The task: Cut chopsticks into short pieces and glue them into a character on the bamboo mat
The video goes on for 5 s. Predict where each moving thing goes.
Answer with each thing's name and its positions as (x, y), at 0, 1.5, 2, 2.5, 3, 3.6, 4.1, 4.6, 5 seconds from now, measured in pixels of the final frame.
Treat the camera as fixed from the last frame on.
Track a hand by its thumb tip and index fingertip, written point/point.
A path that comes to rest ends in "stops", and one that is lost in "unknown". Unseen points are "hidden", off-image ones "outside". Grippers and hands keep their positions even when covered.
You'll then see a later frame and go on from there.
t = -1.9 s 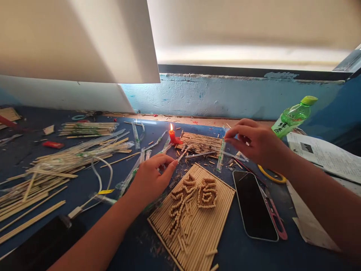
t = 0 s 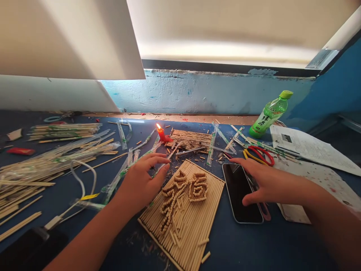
short chopstick piece: (204, 242) (204, 242) (204, 242) (204, 242) (204, 242) (204, 242) (204, 242) (204, 242) (198, 222)
left hand: (171, 167)/(171, 165) (150, 148)/(152, 147) (153, 152)/(154, 156) (175, 176)/(177, 179) (177, 179)/(180, 182) (173, 170)/(172, 176) (170, 164)/(170, 163) (174, 168)/(174, 168) (174, 172)/(175, 173)

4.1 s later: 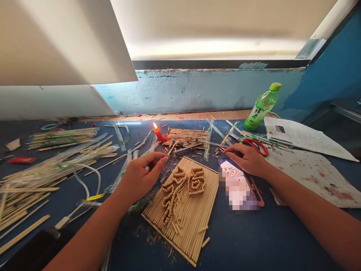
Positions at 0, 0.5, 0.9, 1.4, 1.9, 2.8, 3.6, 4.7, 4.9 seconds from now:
translucent glue stick: (218, 145) (218, 145) (218, 145) (218, 145) (218, 145) (206, 129) (195, 132) (229, 104) (229, 101)
short chopstick piece: (203, 229) (203, 229) (197, 212) (190, 192) (184, 175) (176, 167) hidden hidden hidden
left hand: (167, 161)/(168, 161) (172, 165)/(171, 165) (172, 168)/(173, 169) (176, 175)/(178, 175) (183, 181)/(185, 181) (175, 169)/(175, 170) (191, 137)/(188, 133) (146, 152)/(152, 150) (143, 153)/(151, 146)
right hand: (228, 154)/(225, 155) (228, 163)/(223, 162) (210, 231)/(208, 236) (202, 218)/(198, 223) (189, 171)/(183, 168) (213, 132)/(208, 132) (202, 138)/(199, 138) (235, 112)/(233, 107) (236, 110)/(232, 106)

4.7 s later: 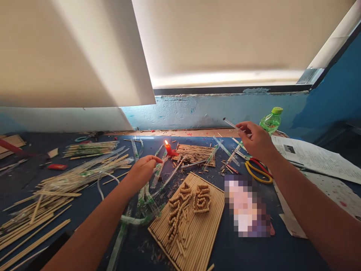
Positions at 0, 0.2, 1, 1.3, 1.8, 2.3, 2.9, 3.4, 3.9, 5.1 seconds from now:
translucent glue stick: (233, 125) (233, 122) (173, 139) (173, 141) (173, 142) (173, 142) (173, 144) (173, 143) (173, 143) (217, 161)
left hand: (157, 166)/(162, 164) (154, 167)/(162, 161) (168, 167)/(170, 170) (167, 167)/(171, 167) (167, 167)/(165, 168) (167, 166)/(164, 168) (163, 166)/(163, 162) (163, 166)/(162, 162) (163, 165)/(163, 161) (183, 165)/(179, 160)
right hand: (239, 132)/(236, 128) (240, 131)/(236, 127) (181, 141)/(178, 142) (183, 144)/(180, 145) (182, 145)/(180, 147) (183, 145)/(181, 148) (183, 145)/(181, 150) (183, 145)/(181, 149) (182, 146)/(180, 149) (224, 165)/(223, 169)

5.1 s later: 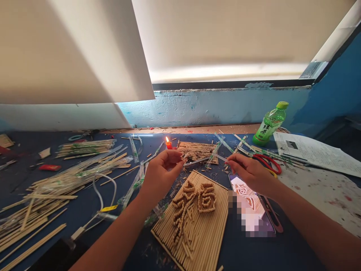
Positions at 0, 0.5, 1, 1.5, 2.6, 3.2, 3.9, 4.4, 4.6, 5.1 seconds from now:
translucent glue stick: (222, 158) (220, 160) (213, 166) (211, 170) (224, 145) (228, 148) stops
short chopstick piece: (184, 159) (185, 162) (190, 169) (193, 170) (190, 168) (196, 193) (199, 203) stops
left hand: (187, 163)/(183, 157) (186, 165)/(185, 163) (192, 172)/(188, 167) (195, 173)/(192, 171) (192, 174)/(190, 171) (190, 199)/(196, 195) (193, 214)/(201, 207) (196, 212)/(203, 206) stops
right hand: (229, 162)/(228, 166) (228, 165)/(227, 170) (223, 172)/(221, 175) (220, 179)/(219, 180) (232, 157)/(230, 161) stops

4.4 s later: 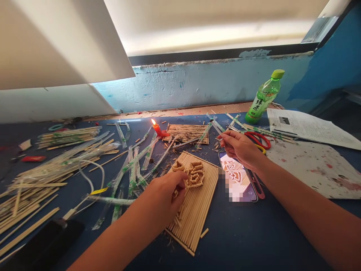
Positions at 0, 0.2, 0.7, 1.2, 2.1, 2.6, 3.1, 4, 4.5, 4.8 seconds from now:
left hand: (182, 189)/(189, 183) (182, 189)/(189, 182) (183, 187)/(189, 183) (182, 187)/(189, 185) (182, 187)/(189, 186) (180, 194)/(189, 191) (181, 197)/(188, 192) (183, 220)/(191, 207) (184, 204)/(189, 197) (181, 206)/(189, 200)

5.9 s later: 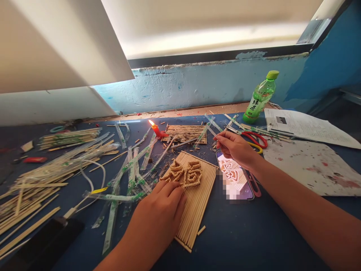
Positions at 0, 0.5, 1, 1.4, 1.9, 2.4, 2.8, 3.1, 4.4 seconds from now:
left hand: (183, 196)/(185, 199) (181, 197)/(184, 202) (177, 194)/(180, 200) (179, 198)/(182, 205) (178, 214)/(186, 221) (175, 208)/(182, 214) (179, 206)/(183, 213) (183, 209)/(185, 215) (166, 204)/(168, 211)

